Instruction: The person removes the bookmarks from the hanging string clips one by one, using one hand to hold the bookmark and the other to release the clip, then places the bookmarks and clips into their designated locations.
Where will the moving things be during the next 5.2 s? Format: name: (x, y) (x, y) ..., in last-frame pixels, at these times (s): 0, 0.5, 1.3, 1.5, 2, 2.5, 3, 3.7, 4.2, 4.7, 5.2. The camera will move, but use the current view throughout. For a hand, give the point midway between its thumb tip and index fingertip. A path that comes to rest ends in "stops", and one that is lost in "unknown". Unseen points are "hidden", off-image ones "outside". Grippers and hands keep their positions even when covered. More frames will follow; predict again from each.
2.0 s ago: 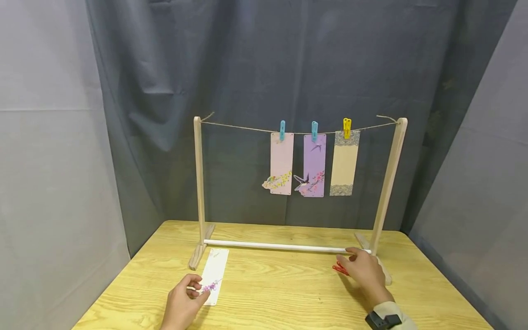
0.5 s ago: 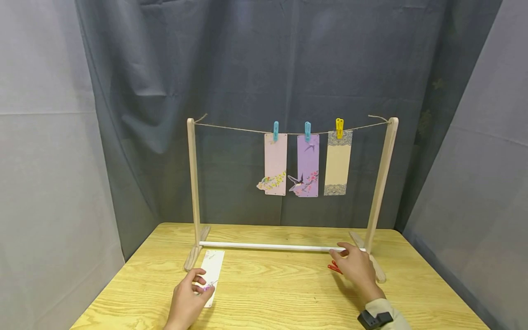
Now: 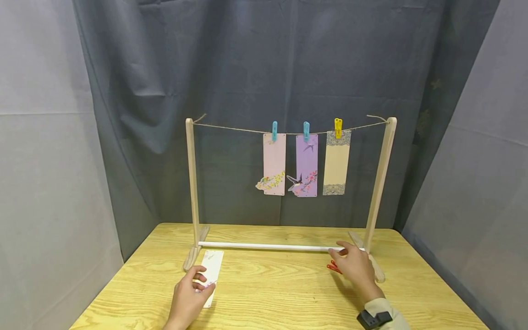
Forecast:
left hand: (222, 274) (225, 269) (231, 266) (232, 266) (233, 266) (235, 265) (236, 264) (242, 264) (245, 262) (248, 259) (250, 257)
right hand: (338, 243) (337, 242) (336, 241) (335, 240) (333, 239) (332, 239) (331, 238) (329, 238) stops

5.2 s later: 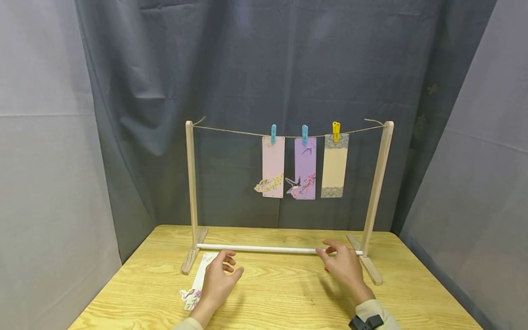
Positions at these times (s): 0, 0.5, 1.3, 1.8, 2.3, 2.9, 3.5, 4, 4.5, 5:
left hand: (249, 259) (252, 257) (256, 252) (258, 246) (258, 242) (260, 239) (262, 237) (262, 234) (265, 232) (266, 230)
right hand: (325, 242) (321, 241) (317, 237) (318, 231) (316, 226) (316, 217) (317, 213) (314, 209) (312, 205) (311, 196)

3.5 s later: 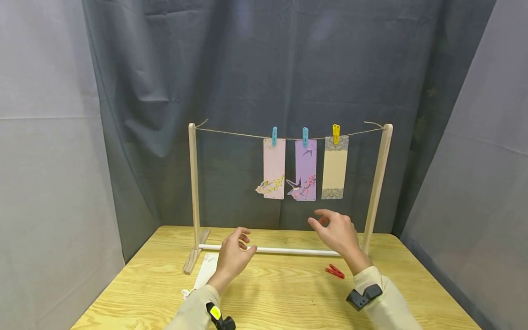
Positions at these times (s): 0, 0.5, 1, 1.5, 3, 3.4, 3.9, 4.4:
left hand: (263, 237) (263, 235) (266, 232) (267, 230) (267, 216) (266, 214) (266, 209) (266, 204)
right hand: (317, 214) (314, 210) (312, 206) (312, 197) (304, 180) (300, 178) (296, 171) (292, 160)

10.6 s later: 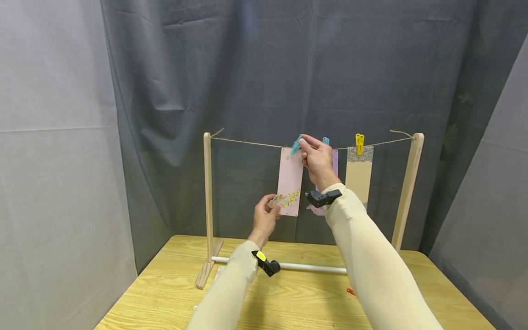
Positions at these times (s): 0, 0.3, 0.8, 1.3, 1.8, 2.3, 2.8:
right hand: (306, 138) (308, 136) (312, 134) (313, 133) (314, 133) (316, 132) (319, 135)

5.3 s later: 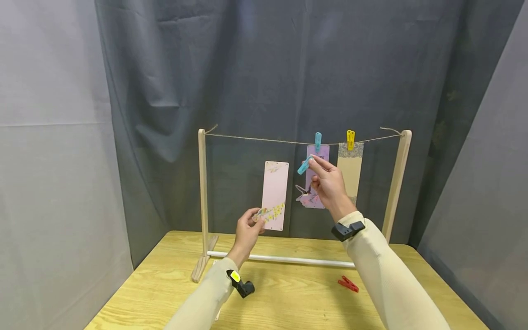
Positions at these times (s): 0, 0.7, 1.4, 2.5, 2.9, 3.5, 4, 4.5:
pink bookmark with yellow flowers: (274, 196) (268, 201) (259, 206) (259, 212) (259, 214) (255, 217) (256, 221) (254, 225)
light blue clothespin: (304, 166) (308, 175) (310, 184) (312, 191) (314, 193) (313, 197) (315, 200) (314, 205)
left hand: (272, 213) (264, 217) (256, 223) (256, 229) (256, 232) (253, 235) (252, 239) (250, 241)
right hand: (316, 158) (319, 165) (321, 174) (323, 181) (325, 184) (323, 187) (326, 190) (325, 194)

